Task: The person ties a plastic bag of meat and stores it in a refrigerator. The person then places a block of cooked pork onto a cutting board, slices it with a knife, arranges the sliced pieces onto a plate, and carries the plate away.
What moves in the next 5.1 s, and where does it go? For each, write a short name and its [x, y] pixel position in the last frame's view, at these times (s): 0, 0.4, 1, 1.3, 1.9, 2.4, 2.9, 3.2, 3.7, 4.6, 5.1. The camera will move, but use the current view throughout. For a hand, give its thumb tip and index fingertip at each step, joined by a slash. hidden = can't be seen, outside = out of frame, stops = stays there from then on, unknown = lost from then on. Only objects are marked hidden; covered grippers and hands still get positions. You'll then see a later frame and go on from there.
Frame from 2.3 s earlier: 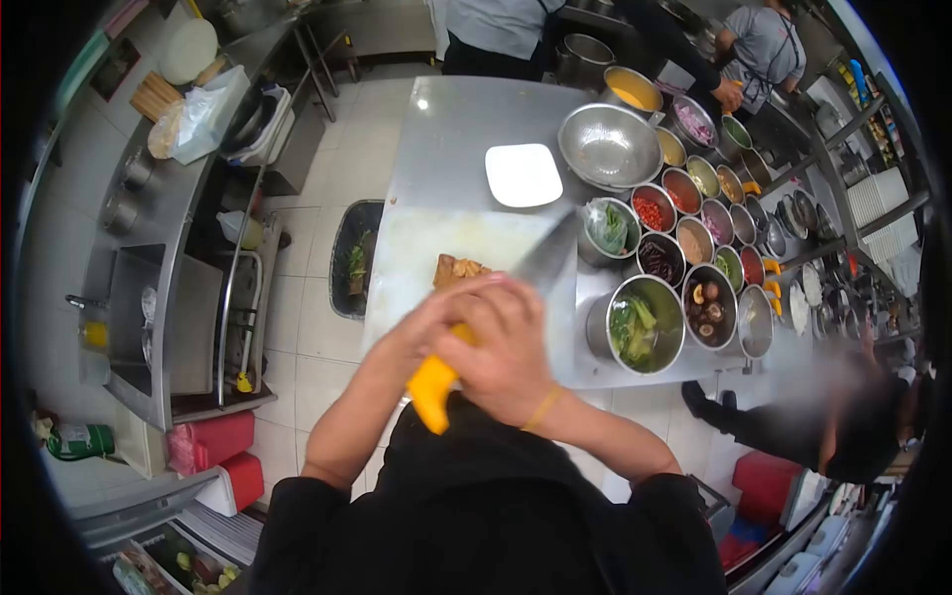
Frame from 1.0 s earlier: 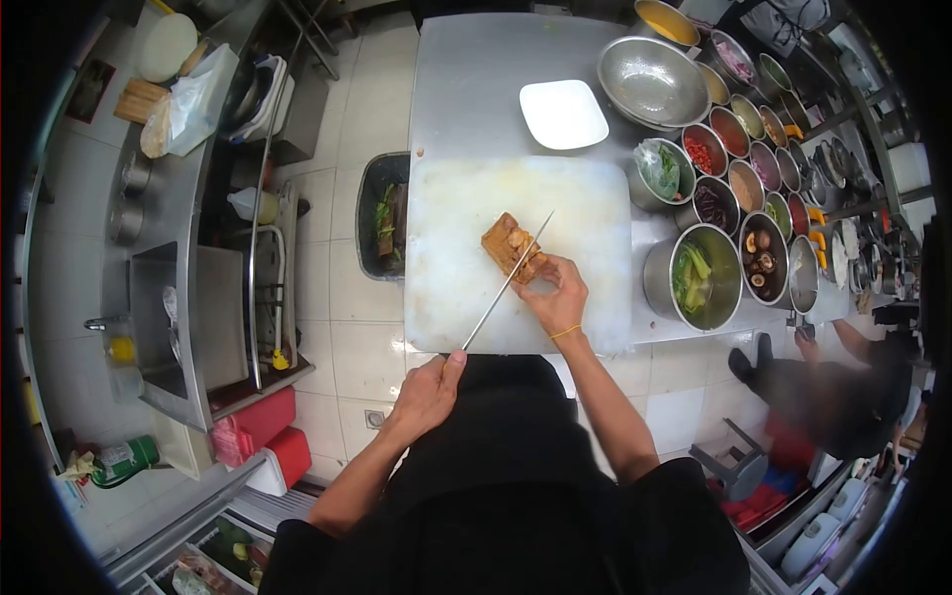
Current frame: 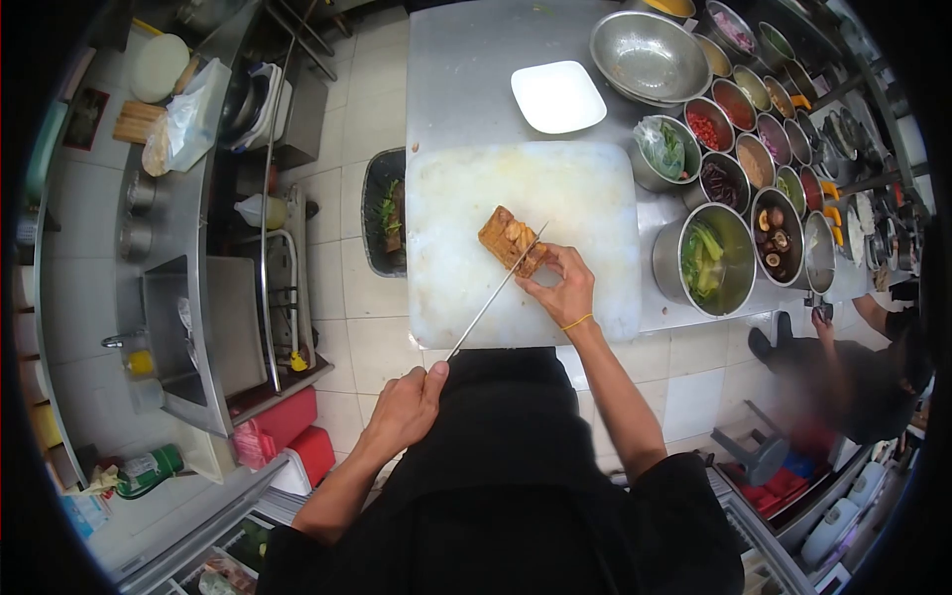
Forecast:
knife with yellow handle: [474, 323] [471, 325] [477, 321] [506, 286] [464, 309] [457, 316] [465, 315] [475, 311] [486, 298] [451, 305] [470, 287]
left hand: [442, 364]/[427, 396] [440, 367]/[422, 400] [452, 349]/[438, 382] [476, 321]/[465, 349] [428, 345]/[423, 384] [421, 350]/[410, 393] [432, 345]/[423, 391] [452, 341]/[437, 384] [465, 330]/[456, 362] [421, 347]/[419, 387] [446, 321]/[435, 359]
right hand: [523, 277]/[543, 247] [525, 278]/[543, 248] [529, 277]/[544, 248] [529, 277]/[545, 250] [514, 265]/[534, 230] [517, 268]/[530, 236] [517, 271]/[530, 238] [517, 271]/[528, 236] [516, 273]/[524, 235] [498, 261]/[510, 224] [500, 262]/[507, 229]

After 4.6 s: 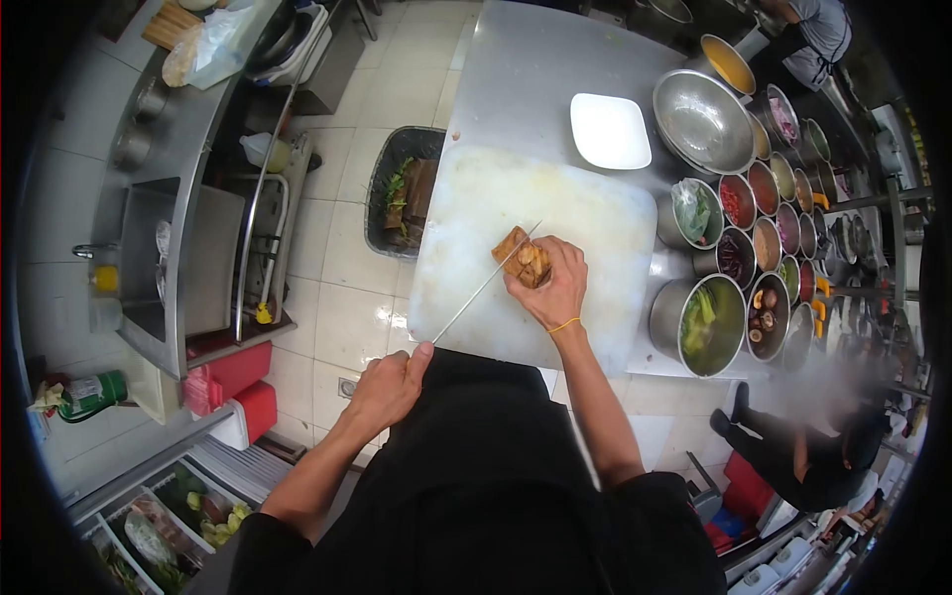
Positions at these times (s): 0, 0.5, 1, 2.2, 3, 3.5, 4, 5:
knife with yellow handle: [463, 308] [483, 294] [474, 309] [395, 318] [505, 324] [509, 322] [518, 315] [526, 318]
block of cooked pork: [521, 256] [519, 257] [519, 256] [478, 213] stops
thick slice of cooked pork: hidden hidden hidden [519, 260] [556, 292] stops
left hand: [426, 345]/[409, 382] [454, 322]/[428, 355] [445, 340]/[426, 366] [365, 359]/[370, 399] [471, 349]/[447, 375] [475, 347]/[445, 369] [485, 340]/[458, 360] [493, 341]/[463, 363]
right hand: [517, 275]/[539, 243] [518, 276]/[535, 247] [520, 278]/[535, 248] [510, 271]/[534, 248] [548, 308]/[575, 287] [551, 309]/[576, 286] [554, 305]/[576, 286] [553, 314]/[580, 294]

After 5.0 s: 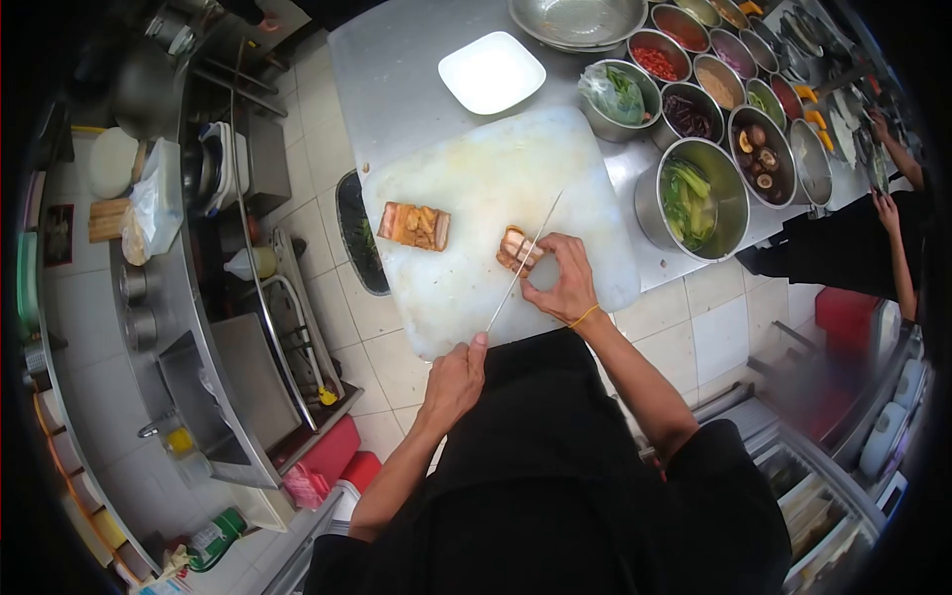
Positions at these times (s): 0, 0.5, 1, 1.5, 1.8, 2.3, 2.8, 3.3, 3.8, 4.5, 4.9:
knife with yellow handle: [506, 295] [507, 296] [482, 302] [483, 298] [479, 312] [478, 315] [477, 313] [458, 323] [491, 286] [350, 347] [397, 339]
thick slice of cooked pork: [519, 250] [519, 249] [521, 251] [518, 250] [518, 249] [517, 248] [519, 247] [518, 251] [562, 205] stops
left hand: [481, 335]/[472, 364] [482, 336]/[474, 361] [460, 344]/[458, 372] [460, 339]/[457, 368] [454, 354]/[451, 384] [459, 354]/[452, 378] [453, 358]/[449, 384] [433, 368]/[430, 396] [461, 320]/[455, 350] [341, 396]/[369, 429] [380, 388]/[401, 414]
right hand: [531, 277]/[543, 244] [530, 271]/[541, 244] [519, 268]/[535, 228] [514, 261]/[522, 231] [515, 259]/[521, 232] [516, 258]/[519, 234] [514, 259]/[522, 226] [516, 276]/[534, 222] [561, 227]/[574, 186] [413, 282]/[407, 247] [445, 255]/[445, 208]

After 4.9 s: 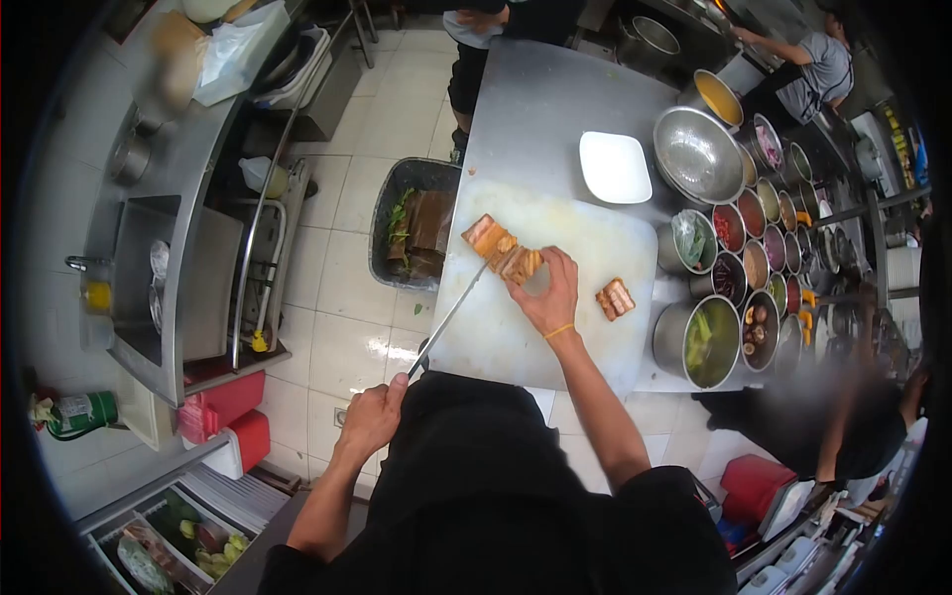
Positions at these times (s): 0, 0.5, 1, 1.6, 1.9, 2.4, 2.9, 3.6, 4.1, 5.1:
knife with yellow handle: [436, 335] [437, 338] [505, 333] [518, 324] [485, 351] [497, 338] [496, 328] [495, 328] [491, 332] [510, 336]
thick slice of cooked pork: [521, 265] [532, 283] [534, 310] stops
left hand: [402, 373]/[394, 406] [404, 379]/[392, 413] [476, 364]/[456, 390] [491, 351]/[466, 375] [458, 381]/[432, 403] [472, 366]/[446, 386] [467, 355]/[443, 380] [466, 361]/[441, 383] [465, 364]/[441, 387] [484, 369]/[457, 385]
right hand: [513, 286]/[541, 250] [541, 305]/[535, 262] [526, 330]/[551, 299] [532, 328]/[552, 303] [532, 325]/[550, 303] [529, 327]/[549, 303] [523, 322]/[548, 293] [525, 318]/[541, 297] [531, 331]/[558, 301] [536, 328]/[556, 308]

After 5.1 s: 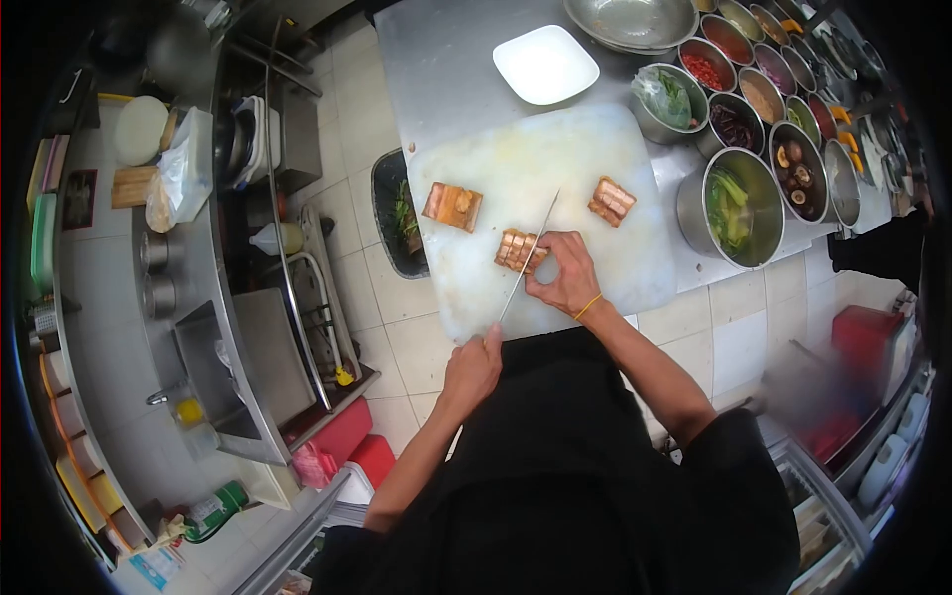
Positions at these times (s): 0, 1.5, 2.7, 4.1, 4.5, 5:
knife with yellow handle: [515, 289] [428, 319] [483, 308] [482, 321] [473, 305] [472, 311]
thick slice of cooked pork: [519, 251] [599, 251] stops
left hand: [495, 334]/[484, 356] [413, 366]/[427, 393] [462, 350]/[458, 378] [466, 357]/[460, 379] [453, 345]/[454, 374] [452, 356]/[449, 383]
right hand: [535, 270]/[542, 242] [506, 240]/[484, 206] [506, 289]/[512, 258] [509, 284]/[514, 258] [503, 292]/[511, 256] [494, 287]/[500, 256]

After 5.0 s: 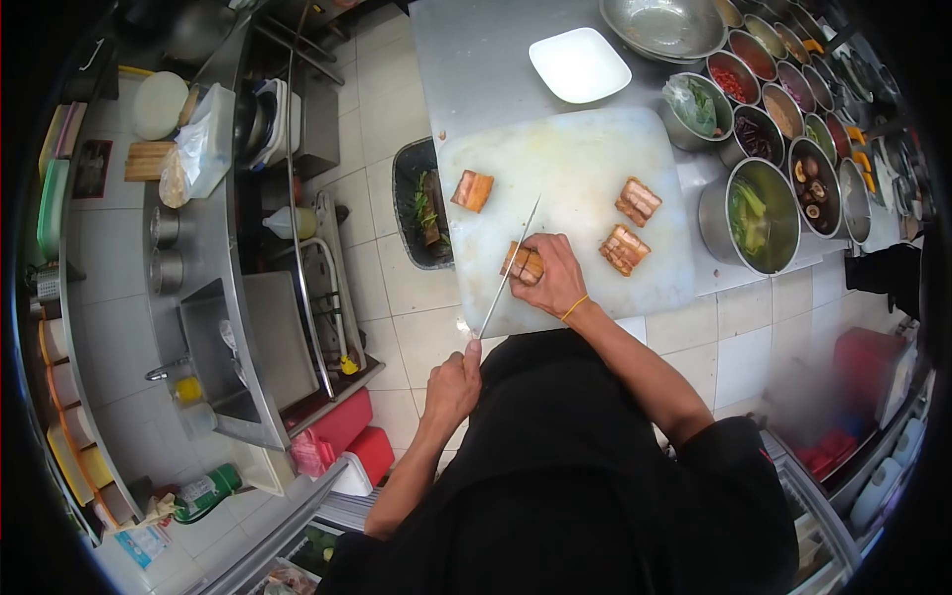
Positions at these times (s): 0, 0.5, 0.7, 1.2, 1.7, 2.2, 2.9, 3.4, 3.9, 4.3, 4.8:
knife with yellow handle: [495, 300] [498, 301] [494, 304] [516, 303] [516, 301] [510, 313] [468, 338] [469, 333] [474, 333] [471, 338] [495, 337]
thick slice of cooked pork: [524, 263] [520, 262] [524, 264] [525, 263] [523, 262] [523, 267] [521, 268] [520, 268] [519, 270] [521, 264] [556, 267]
left hand: [473, 345]/[466, 373] [480, 341]/[473, 364] [473, 347]/[468, 374] [494, 341]/[484, 368] [492, 345]/[484, 372] [489, 354]/[481, 378] [448, 378]/[452, 409] [449, 374]/[458, 403] [452, 374]/[454, 404] [449, 377]/[447, 405] [466, 372]/[460, 399]
right hand: [519, 278]/[528, 247] [520, 276]/[527, 246] [528, 285]/[538, 248] [539, 286]/[549, 255] [538, 285]/[545, 257] [537, 289]/[546, 260] [525, 288]/[531, 258] [540, 269]/[536, 253] [517, 299]/[529, 260] [522, 287]/[534, 242] [552, 288]/[561, 247]

